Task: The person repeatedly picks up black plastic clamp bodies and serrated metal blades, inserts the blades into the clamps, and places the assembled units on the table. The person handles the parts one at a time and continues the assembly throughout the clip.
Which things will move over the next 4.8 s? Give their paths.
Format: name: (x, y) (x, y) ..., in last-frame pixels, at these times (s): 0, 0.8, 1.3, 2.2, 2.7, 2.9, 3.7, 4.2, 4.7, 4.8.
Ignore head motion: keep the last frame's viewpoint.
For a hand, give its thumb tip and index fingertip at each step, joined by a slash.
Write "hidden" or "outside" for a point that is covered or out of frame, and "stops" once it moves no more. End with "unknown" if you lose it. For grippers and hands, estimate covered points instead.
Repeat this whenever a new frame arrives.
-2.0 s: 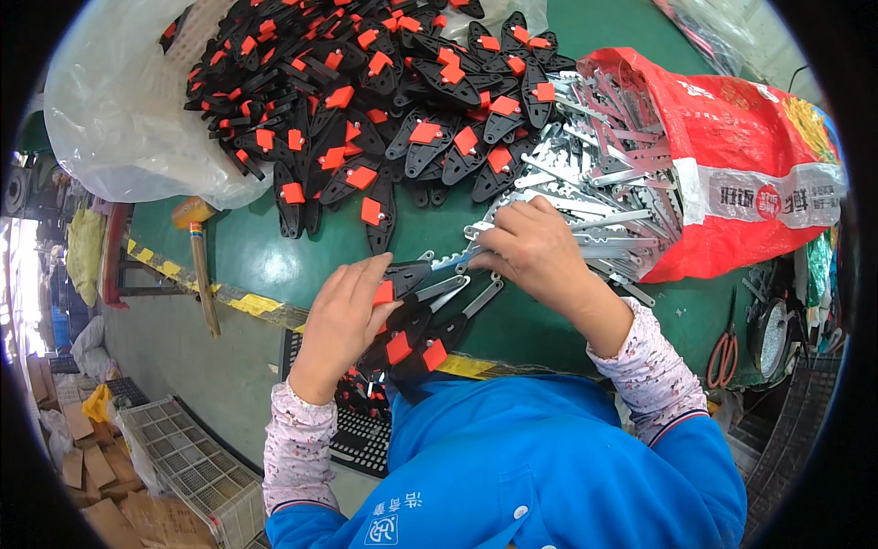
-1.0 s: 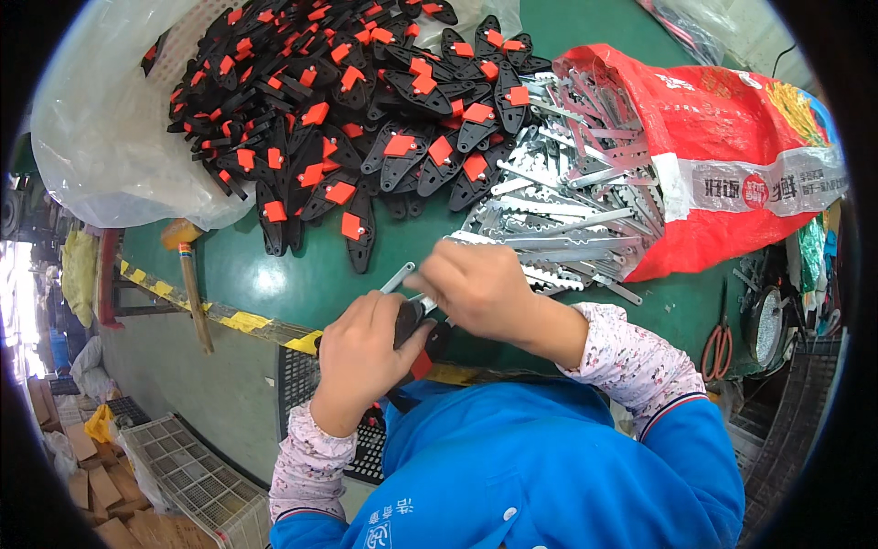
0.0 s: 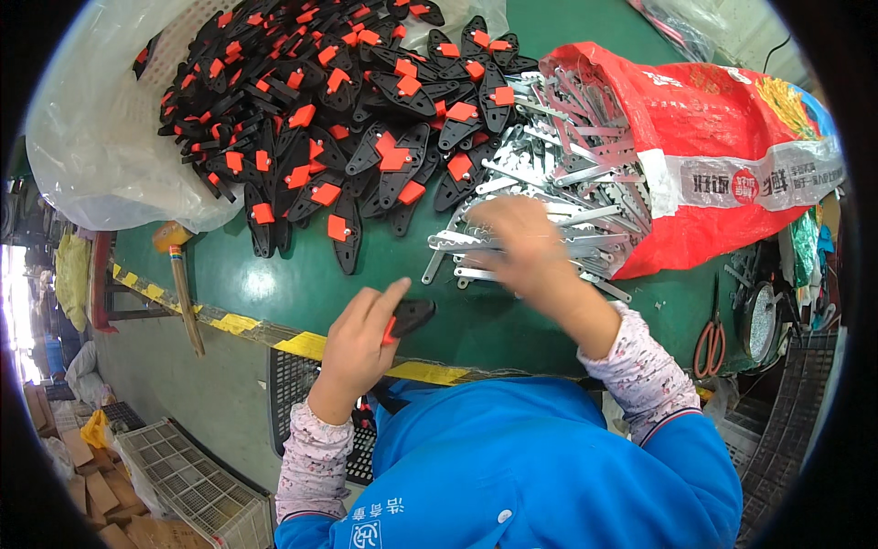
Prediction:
black clamp body with orange button: (394, 325) (367, 307) (373, 316) (382, 356) (382, 356) (382, 356) (382, 356) hidden hidden hidden
black clamp body with orange button: (343, 228) (343, 228) (343, 228) (343, 235) (346, 296) (347, 295) (365, 330) (359, 353) (349, 389) (347, 386)
serrated metal blade: (473, 243) (427, 266) (423, 287) (420, 303) (420, 303) (420, 303) hidden hidden hidden hidden
serrated metal blade: hidden (406, 259) (406, 259) (404, 257) (429, 266) (423, 270) (416, 310) (407, 318) (386, 361) (394, 367)
left hand: (393, 338)/(398, 281) (378, 318)/(358, 270) (392, 332)/(373, 287) (334, 266)/(351, 227) (352, 315)/(337, 276) (353, 312)/(341, 270) (385, 353)/(365, 297) (376, 369)/(355, 329) (380, 402)/(356, 367) (379, 397)/(355, 366)
right hand: (475, 260)/(473, 220) (436, 272)/(431, 263) (430, 297)/(440, 282) (422, 258)/(418, 247) (436, 275)/(439, 258) (442, 275)/(444, 260) (411, 328)/(406, 300) (434, 314)/(422, 301) (403, 369)/(369, 332) (392, 373)/(359, 332)

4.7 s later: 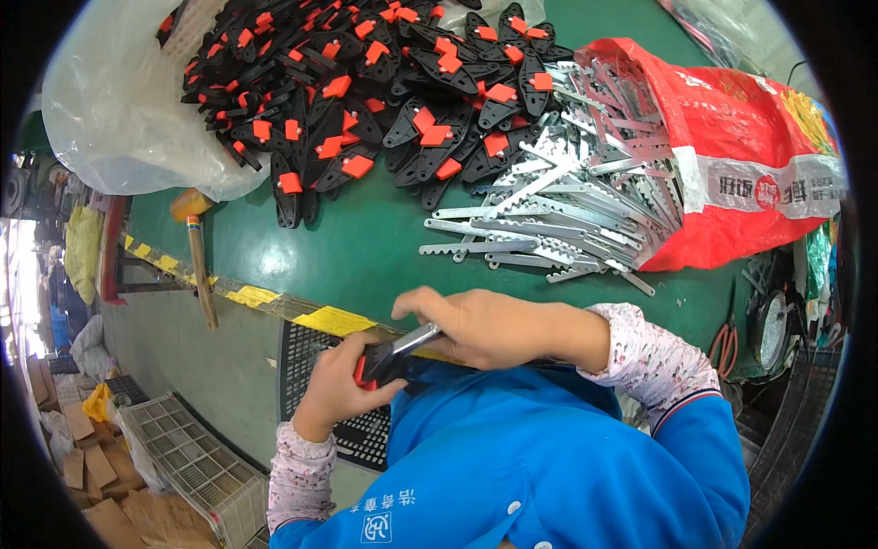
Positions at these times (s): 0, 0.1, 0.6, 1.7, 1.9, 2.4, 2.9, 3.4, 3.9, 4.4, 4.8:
black clamp body with orange button: hidden hidden hidden (416, 305) (396, 311) (392, 315) (401, 328) (397, 323) (420, 326) (439, 333) (422, 346)
serrated metal blade: hidden hidden hidden hidden hidden (461, 279) (472, 294) (481, 288) (483, 299) (462, 319) (478, 320)
left hand: (400, 382)/(378, 345) (400, 376)/(378, 343) (351, 355)/(339, 316) (431, 315)/(407, 264) (410, 319)/(388, 276) (402, 327)/(384, 280) (413, 346)/(402, 300) (410, 339)/(394, 292) (429, 343)/(421, 296) (460, 335)/(439, 301) (415, 293)/(386, 253)
right hand: (430, 348)/(398, 308) (419, 351)/(388, 307) (532, 122)/(498, 72) (508, 217)/(506, 197) (477, 240)/(474, 228) (481, 284)/(475, 273) (492, 300)/(480, 279) (501, 295)/(495, 273) (486, 312)/(485, 285) (462, 312)/(473, 293) (505, 231)/(505, 225)

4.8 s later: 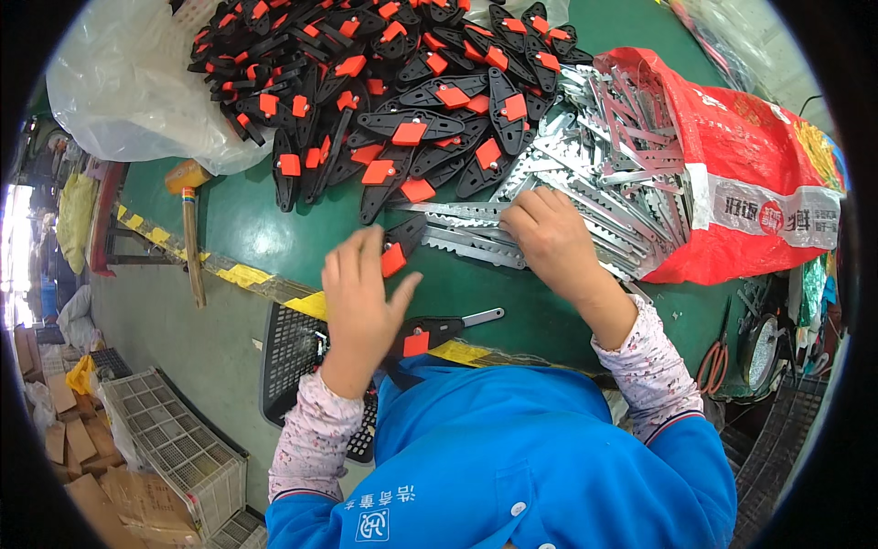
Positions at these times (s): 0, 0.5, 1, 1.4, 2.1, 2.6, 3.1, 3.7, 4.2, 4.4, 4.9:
black clamp body with orange button: (391, 255) (398, 283) (417, 303) (402, 320) (390, 324) stops
black clamp body with orange button: (383, 176) (383, 176) (383, 176) (383, 176) (368, 234) (379, 275) (413, 288) (389, 283) (374, 286) stops
black clamp body with orange button: (417, 187) (417, 187) (417, 187) (417, 187) (417, 187) (417, 187) (417, 187) (417, 187) (417, 187) (417, 199) (358, 254)
serrated metal blade: hidden (482, 259) (475, 288) (454, 303) (446, 284) stops
serrated metal blade: hidden hidden hidden hidden (489, 231) (476, 262) (458, 276) (445, 260) (426, 248) (426, 248) hidden
serrated metal blade: hidden hidden hidden hidden (501, 208) (501, 208) (501, 208) (473, 199) (514, 199) (482, 222) (468, 250)
left hand: (413, 285)/(386, 241) (404, 301)/(396, 254) (424, 324)/(419, 276) (425, 332)/(410, 292) (371, 244)/(359, 220) (381, 283)/(376, 240) (414, 310)/(423, 255) (418, 295)/(402, 260) (418, 218)/(397, 183) (417, 204)/(398, 169) (340, 253)/(346, 213)
right hand: (510, 229)/(510, 223) (494, 260)/(496, 249) (467, 310)/(474, 286) (454, 304)/(468, 283) (509, 246)/(511, 227) (488, 273)/(490, 260) (454, 301)/(451, 267) (474, 210)/(483, 203) (510, 194)/(500, 192) (483, 235)/(479, 216) (467, 264)/(458, 239)

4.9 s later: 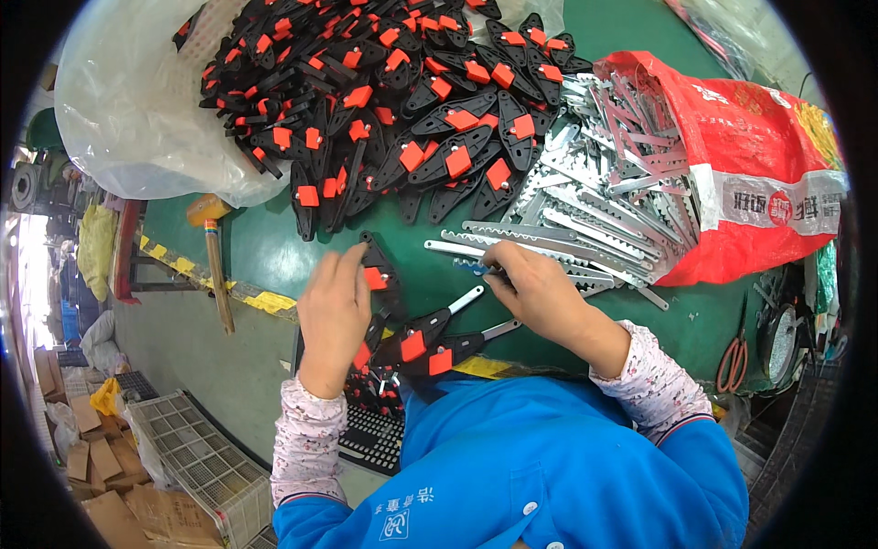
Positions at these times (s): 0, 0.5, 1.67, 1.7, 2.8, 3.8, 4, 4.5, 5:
black clamp body with orange button: (379, 279) (371, 294) (415, 319) (415, 319) hidden hidden hidden hidden hidden
black clamp body with orange button: hidden hidden hidden hidden hidden (413, 347) (411, 354) (439, 353) (464, 361)
serrated metal blade: (483, 269) (469, 288) (483, 300) (486, 296) hidden hidden hidden hidden hidden
serrated metal blade: hidden hidden hidden hidden hidden (482, 299) (489, 295) (488, 330) (522, 335)
left hand: (362, 278)/(365, 240) (356, 307)/(380, 271) (418, 341)/(418, 289) (421, 342)/(419, 290) (371, 250)/(325, 202) (433, 353)/(403, 308) (431, 360)/(401, 318) (449, 368)/(435, 321) (474, 366)/(463, 332)
right hand: (484, 282)/(474, 259) (475, 298)/(470, 282) (479, 314)/(494, 296) (485, 308)/(506, 290) (489, 183)/(444, 154) (494, 298)/(488, 286) (508, 296)/(501, 287) (507, 330)/(488, 317) (509, 289)/(510, 267)

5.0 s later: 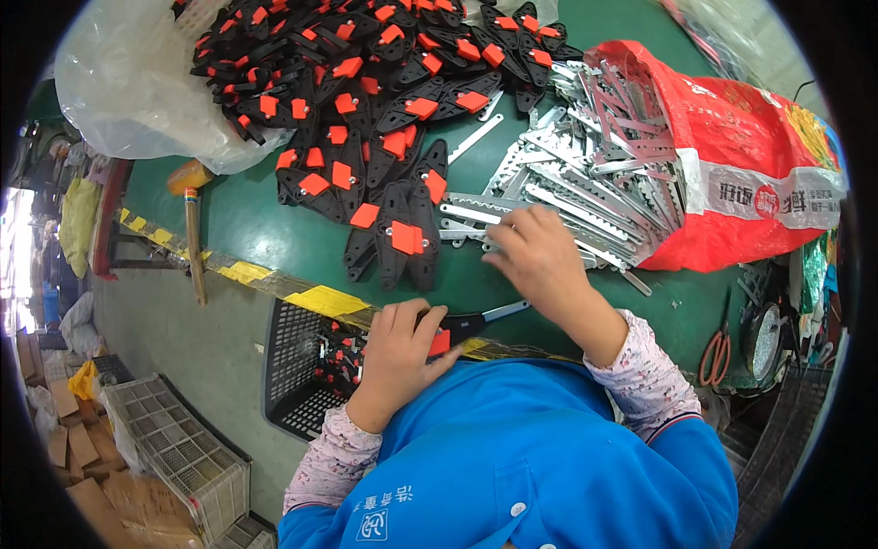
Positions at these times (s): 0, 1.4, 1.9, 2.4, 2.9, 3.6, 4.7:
black clamp body with orange button: (397, 236) (414, 311) (432, 314) stops
black clamp body with orange button: (421, 240) (421, 240) (421, 240) (421, 240) (449, 249) (422, 274) (429, 290)
serrated metal blade: hidden (515, 242) (497, 279) (493, 290) stops
serrated metal blade: hidden hidden hidden (473, 236) (544, 235) (542, 235) (503, 269)
left hand: (451, 345)/(440, 308) (430, 322)/(413, 276) (450, 329)/(430, 282) (425, 264)/(411, 235) (437, 265)/(463, 223) (427, 293)/(418, 243) (433, 310)/(433, 254)
right hand: (490, 266)/(492, 242) (505, 247)/(505, 237) (479, 283)/(477, 284) (493, 246)/(493, 238) (564, 214)/(562, 205) (560, 224)/(554, 218) (483, 269)/(476, 272)

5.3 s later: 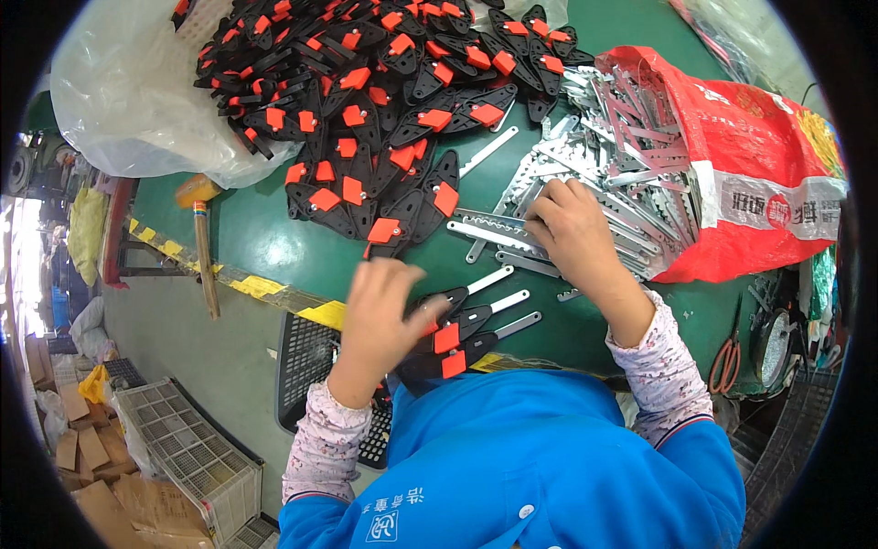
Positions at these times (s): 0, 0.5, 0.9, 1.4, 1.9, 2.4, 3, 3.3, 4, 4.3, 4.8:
black clamp body with orange button: (453, 360) (453, 360) (453, 360) (471, 347) hidden hidden hidden hidden hidden hidden hidden
black clamp body with orange button: (446, 334) (446, 334) (446, 334) (470, 325) hidden hidden hidden hidden hidden hidden hidden
black clamp body with orange button: (388, 232) (404, 282) (400, 292) hidden hidden hidden hidden hidden hidden hidden hidden
black clamp body with orange button: hidden (374, 248) (374, 248) (374, 248) (374, 248) (395, 302) (431, 313) (431, 318) (426, 335) stops
black clamp body with orange button: (439, 199) (439, 199) (439, 199) (439, 199) (439, 199) (439, 199) (439, 199) (439, 199) (446, 198) (423, 266) (426, 282)
serrated metal blade: hidden (515, 242) (493, 266) (488, 293) hidden hidden hidden hidden hidden hidden hidden
serrated metal blade: hidden hidden hidden hidden (495, 250) (498, 268) (485, 299) (486, 310) (496, 325) stops
serrated metal blade: hidden hidden hidden hidden hidden (467, 256) (467, 256) (467, 256) (531, 246) (537, 219) (513, 241)
left hand: (435, 297)/(415, 267) (404, 285)/(393, 278) (410, 303)/(397, 279) (482, 355)/(468, 269) (371, 320)/(349, 284) (384, 301)/(378, 288) (420, 325)/(420, 273) (433, 338)/(435, 290) (460, 215)/(427, 174) (426, 286)/(420, 235) (436, 301)/(427, 247)
right hand: (531, 222)/(535, 215) (532, 253)/(526, 232) (519, 275)/(512, 253) (493, 308)/(488, 282) (501, 263)/(502, 246) (502, 282)/(502, 264) (489, 307)/(498, 287) (476, 327)/(488, 303) (518, 261)/(519, 246) (560, 201)/(542, 204) (506, 242)/(495, 240)

